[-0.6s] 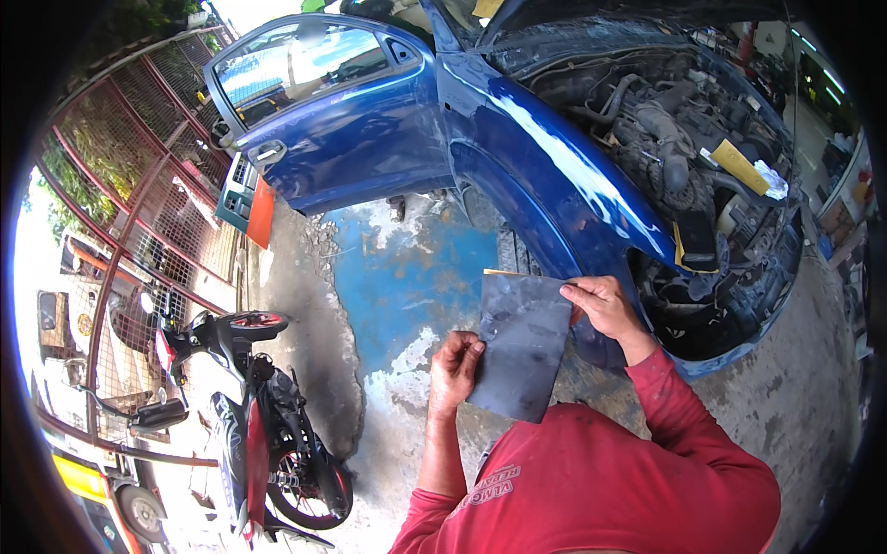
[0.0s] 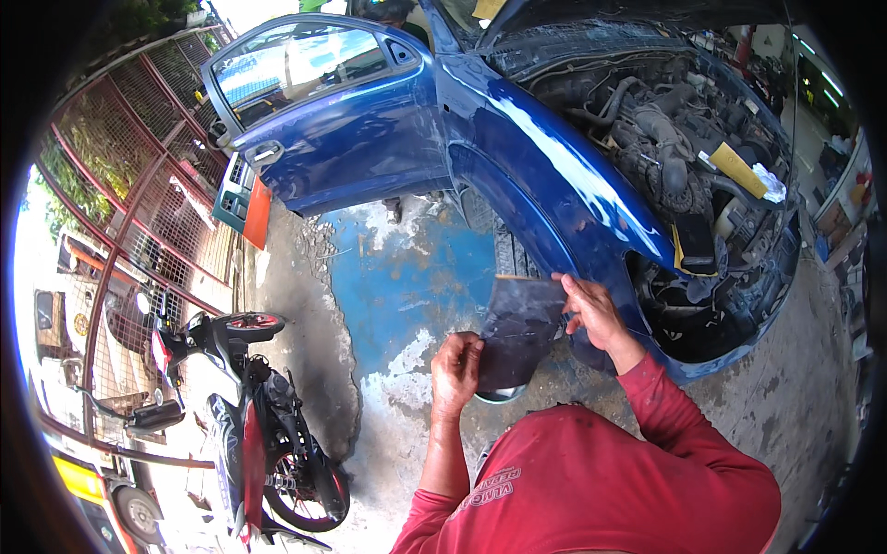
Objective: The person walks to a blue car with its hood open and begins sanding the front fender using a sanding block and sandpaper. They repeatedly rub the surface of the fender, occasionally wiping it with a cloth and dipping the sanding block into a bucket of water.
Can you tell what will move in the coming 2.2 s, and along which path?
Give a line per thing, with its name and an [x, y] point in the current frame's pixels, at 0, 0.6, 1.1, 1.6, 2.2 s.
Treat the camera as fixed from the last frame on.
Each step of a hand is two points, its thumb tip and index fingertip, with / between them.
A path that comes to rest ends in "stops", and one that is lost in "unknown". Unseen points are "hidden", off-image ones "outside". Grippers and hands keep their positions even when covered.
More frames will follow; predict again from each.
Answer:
sandpaper sheet, dark with tan backing: [521, 332] [520, 341] [515, 342] [537, 375] [542, 357]
left hand: [477, 343]/[474, 344] [486, 352]/[487, 350] [477, 361]/[477, 356] [506, 368]/[509, 354] [509, 354]/[508, 337]
right hand: [565, 276]/[553, 284] [576, 278]/[548, 276] [575, 301]/[541, 285] [535, 322]/[527, 317] [539, 321]/[538, 317]

